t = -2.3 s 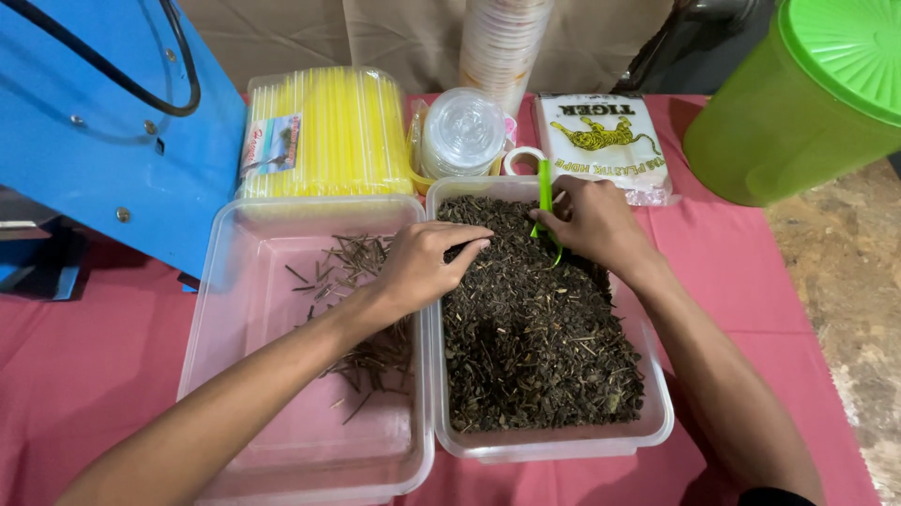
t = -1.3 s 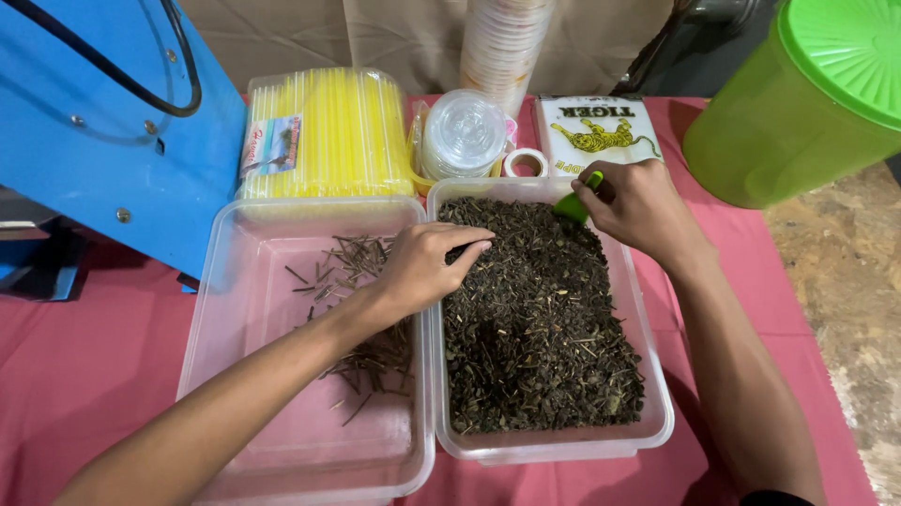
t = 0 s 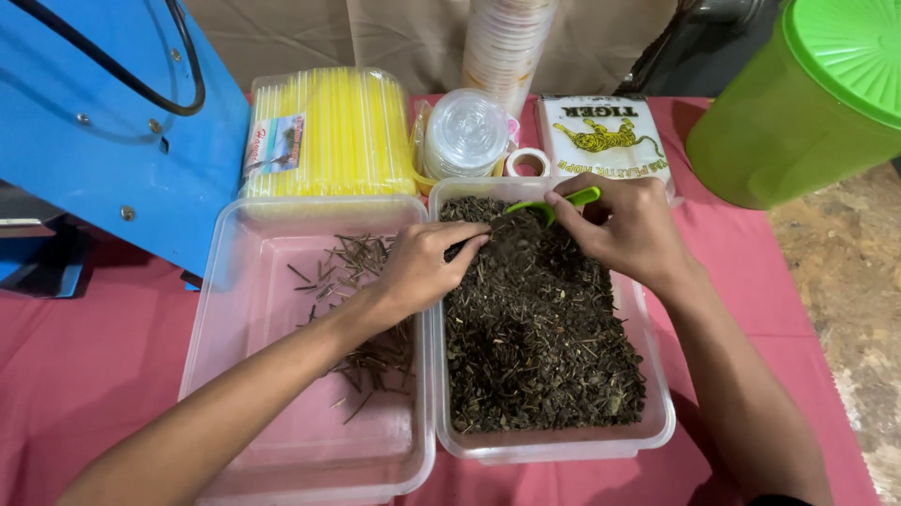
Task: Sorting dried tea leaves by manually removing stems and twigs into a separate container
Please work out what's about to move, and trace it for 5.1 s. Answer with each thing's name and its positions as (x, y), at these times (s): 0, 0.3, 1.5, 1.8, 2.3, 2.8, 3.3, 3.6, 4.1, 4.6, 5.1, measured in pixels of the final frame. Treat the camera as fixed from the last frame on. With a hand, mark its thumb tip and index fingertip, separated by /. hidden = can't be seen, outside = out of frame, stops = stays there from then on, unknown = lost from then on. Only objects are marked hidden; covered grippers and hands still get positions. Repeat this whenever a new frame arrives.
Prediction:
green plastic spoon: (549, 207) (567, 198) (569, 218) (552, 207) (519, 213) (528, 310) (518, 339) (496, 336) (524, 306) (563, 286) (537, 324)
left hand: (482, 241)/(492, 231) (480, 239)/(488, 230) (474, 233)/(488, 221) (469, 226)/(483, 215) (464, 223)/(479, 210) (483, 237)/(491, 217) (482, 236)/(493, 219) (480, 233)/(494, 221) (478, 236)/(492, 222) (483, 237)/(494, 221) (486, 238)/(496, 220)
right hand: (556, 206)/(557, 204) (576, 196)/(575, 185) (563, 221)/(561, 226) (551, 205)/(547, 203) (532, 216)/(526, 207) (561, 318)/(530, 305) (547, 350)/(540, 350) (520, 336)/(511, 340) (546, 306)/(529, 308) (592, 290)/(576, 279) (564, 323)/(544, 313)

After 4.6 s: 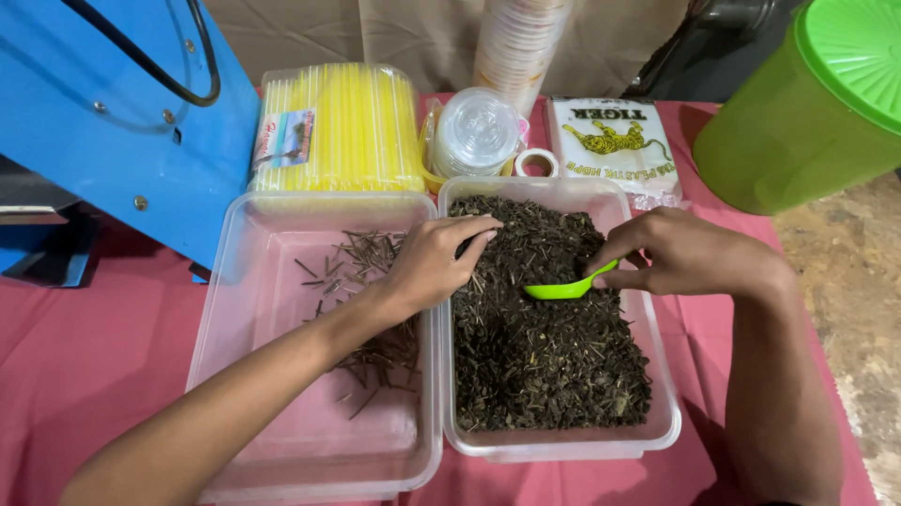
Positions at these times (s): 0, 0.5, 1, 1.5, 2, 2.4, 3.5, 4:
green plastic spoon: (572, 287) (547, 323) (503, 294) (544, 231) (565, 190) (583, 237) (584, 204) (584, 204)
left hand: (492, 236)/(503, 220) (495, 237)/(506, 220) (487, 233)/(502, 220) (482, 228)/(495, 213) (492, 236)/(501, 221) (497, 243)/(508, 225) (488, 227)/(490, 212) (504, 243)/(512, 237)
right hand: (600, 291)/(584, 279) (573, 323)/(553, 313) (531, 290)/(520, 290) (567, 234)/(547, 225) (596, 190)/(593, 177) (592, 236)/(588, 235) (526, 251)/(521, 240) (512, 252)/(507, 244)

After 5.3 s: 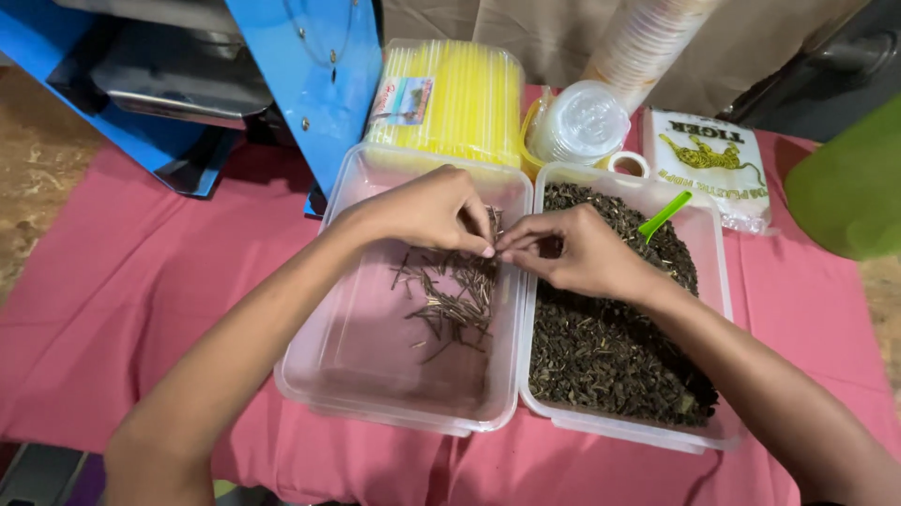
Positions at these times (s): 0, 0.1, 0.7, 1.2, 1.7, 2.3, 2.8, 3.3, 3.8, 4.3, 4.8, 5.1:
left hand: (484, 257)/(490, 256) (480, 256)/(486, 259) (556, 268)/(553, 241) (564, 232)/(573, 228) (580, 209)/(605, 177) (591, 213)/(600, 197) (592, 229)/(599, 225) (589, 223)/(596, 218) (583, 219)/(590, 214) (577, 216)/(587, 213) (571, 216)/(583, 216) (573, 225)/(610, 205)
right hand: (507, 261)/(493, 253) (503, 266)/(487, 259) (589, 250)/(583, 237) (631, 245)/(629, 243) (615, 224)/(608, 208) (622, 237)/(610, 225) (611, 237)/(605, 227) (610, 227)/(607, 214) (608, 223)/(600, 214) (623, 218)/(620, 204) (615, 207)/(607, 195) (601, 222)/(589, 198)

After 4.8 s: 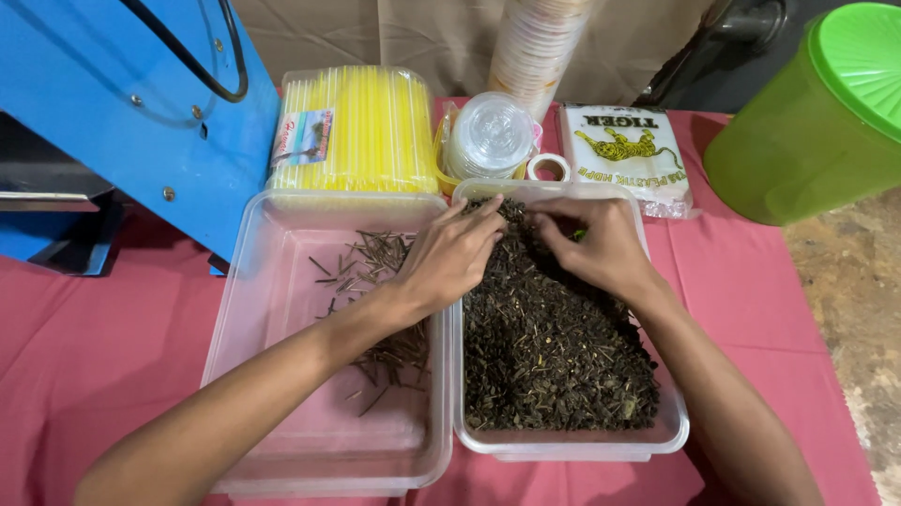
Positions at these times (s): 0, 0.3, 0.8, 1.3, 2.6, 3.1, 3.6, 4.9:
left hand: (490, 236)/(504, 233) (494, 245)/(526, 219) (486, 214)/(498, 211) (475, 192)/(485, 195) (474, 193)/(482, 201) (477, 197)/(484, 206) (484, 204)/(490, 214) (498, 221)/(503, 219)
right hand: (530, 222)/(521, 211) (511, 245)/(502, 217) (524, 247)/(502, 234) (526, 229)/(516, 213) (486, 249)/(477, 241) (575, 245)/(546, 237) (541, 259)/(524, 239) (521, 253)/(509, 240)

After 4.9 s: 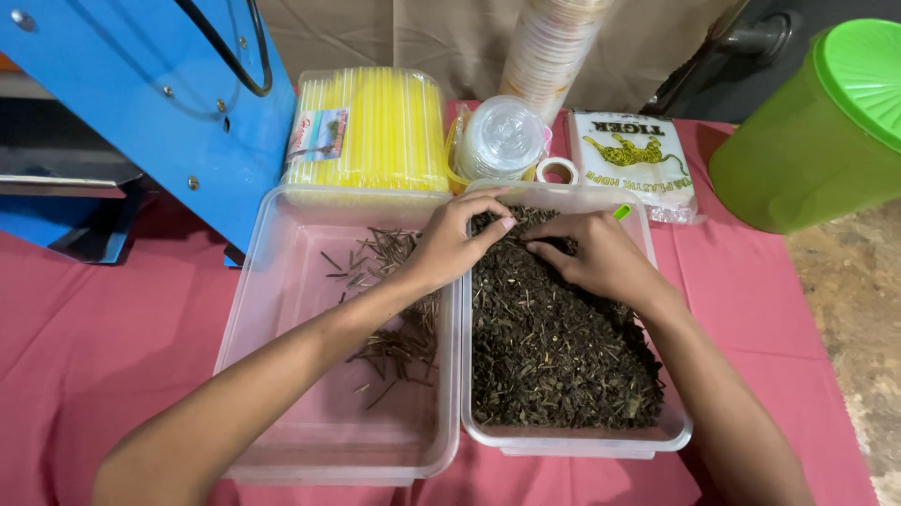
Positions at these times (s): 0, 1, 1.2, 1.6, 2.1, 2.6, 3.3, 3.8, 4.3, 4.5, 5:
left hand: (510, 220)/(514, 218) (512, 230)/(518, 223) (513, 234)/(520, 226) (512, 239)/(517, 234) (511, 239)/(517, 236) (516, 246)/(520, 242) (518, 245)/(521, 243) (515, 241)/(520, 238) (511, 234)/(517, 231) (508, 227)/(518, 223) (509, 226)/(516, 224)
right hand: (531, 252)/(520, 239) (539, 235)/(529, 221) (535, 241)/(529, 221) (532, 242)/(528, 231) (530, 246)/(526, 237) (531, 249)/(526, 242) (528, 252)/(524, 245) (565, 248)/(563, 237) (560, 249)/(551, 244) (558, 243)/(552, 234) (554, 238)/(549, 231)

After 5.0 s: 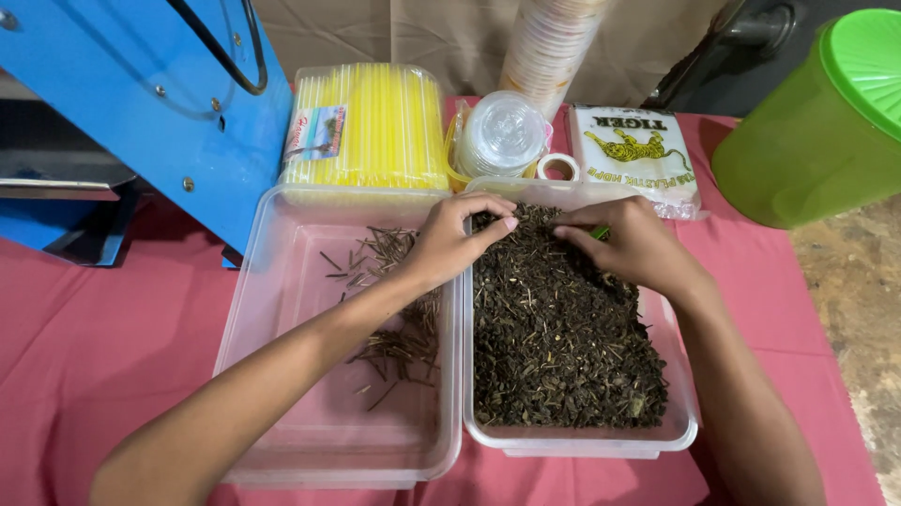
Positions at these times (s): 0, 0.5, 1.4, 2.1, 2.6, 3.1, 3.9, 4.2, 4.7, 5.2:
right hand: (556, 236)/(551, 229) (544, 234)/(535, 226) (528, 242)/(521, 228) (540, 228)/(533, 213) (542, 224)/(536, 211) (541, 218)/(536, 206) (531, 227)/(528, 218) (530, 232)/(528, 224) stops

